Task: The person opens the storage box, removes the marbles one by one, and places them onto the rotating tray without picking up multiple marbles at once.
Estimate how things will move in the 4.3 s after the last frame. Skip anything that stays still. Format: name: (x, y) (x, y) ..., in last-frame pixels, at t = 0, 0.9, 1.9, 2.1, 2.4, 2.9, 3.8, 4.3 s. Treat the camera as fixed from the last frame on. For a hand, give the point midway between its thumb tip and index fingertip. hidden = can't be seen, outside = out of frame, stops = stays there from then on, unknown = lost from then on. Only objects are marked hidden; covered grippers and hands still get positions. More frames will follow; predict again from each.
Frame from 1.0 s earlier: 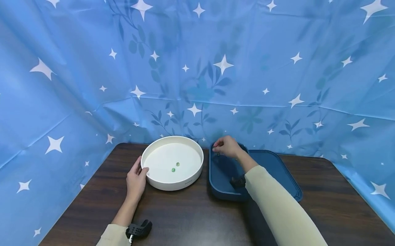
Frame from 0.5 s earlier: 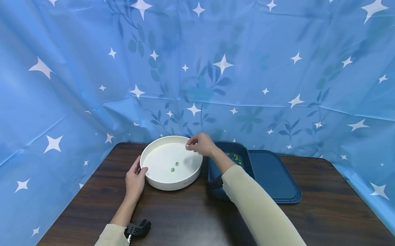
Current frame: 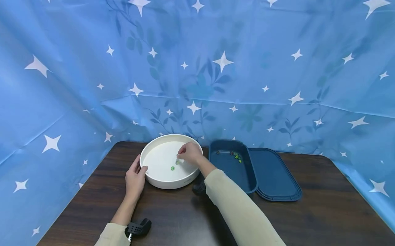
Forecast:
brownish glass marble: hidden hidden (217, 153) (216, 154) (213, 147) (190, 145) (174, 159) (171, 170)
right hand: (180, 157) (187, 145) (221, 151) (220, 153) (217, 147) (193, 145) (179, 157) (198, 149)

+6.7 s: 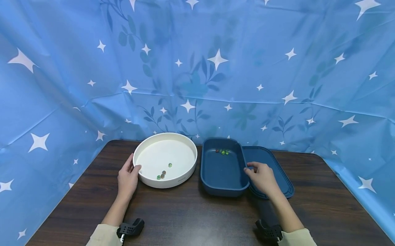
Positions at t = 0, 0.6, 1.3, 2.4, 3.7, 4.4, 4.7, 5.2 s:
right hand: (249, 167) (248, 168) (248, 167) (248, 167) (247, 168) (243, 157) (227, 152) (213, 149)

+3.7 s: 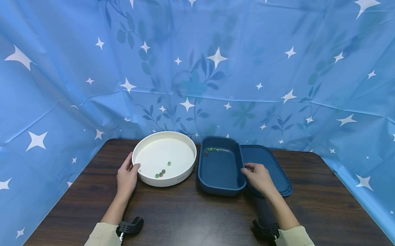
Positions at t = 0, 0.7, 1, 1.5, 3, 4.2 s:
right hand: (246, 167) (243, 156) (227, 151) (212, 148) (209, 153) (210, 153)

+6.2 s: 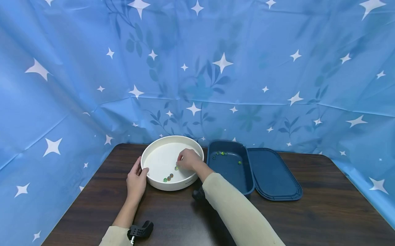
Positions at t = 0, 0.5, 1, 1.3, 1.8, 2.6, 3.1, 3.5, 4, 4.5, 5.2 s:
gray-green glass marble: hidden hidden hidden (213, 156) (213, 157) (212, 150) (194, 148) (180, 157) (177, 164) (178, 165) (175, 172)
right hand: (181, 165) (185, 152) (215, 144) (220, 152) (217, 158) (215, 149) (198, 148) (184, 157) (183, 165) (183, 166) (209, 146)

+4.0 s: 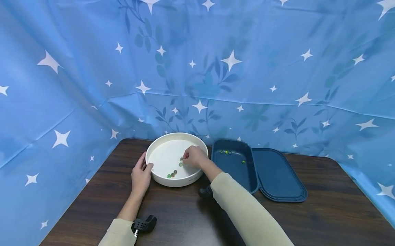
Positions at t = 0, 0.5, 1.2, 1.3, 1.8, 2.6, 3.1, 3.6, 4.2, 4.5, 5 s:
gray-green glass marble: (183, 161) (184, 162) (183, 170) stops
gray-green glass marble: hidden hidden hidden hidden (226, 152) (226, 153) (223, 147) (206, 144) (184, 154) (184, 159) (184, 161)
right hand: (187, 162) (187, 163) (214, 144) (218, 145) (230, 151) (230, 155) (226, 149) (207, 142) (187, 154) (187, 160) (187, 162)

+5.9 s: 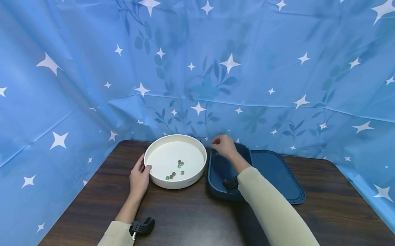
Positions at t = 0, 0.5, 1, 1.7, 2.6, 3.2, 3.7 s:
yellow-green glass marble: (220, 153) (220, 153) (219, 155) (214, 144) (183, 160) (182, 164) (181, 167)
right hand: (215, 145) (222, 152) (223, 154) (217, 144) (186, 161) (185, 165) (201, 145)

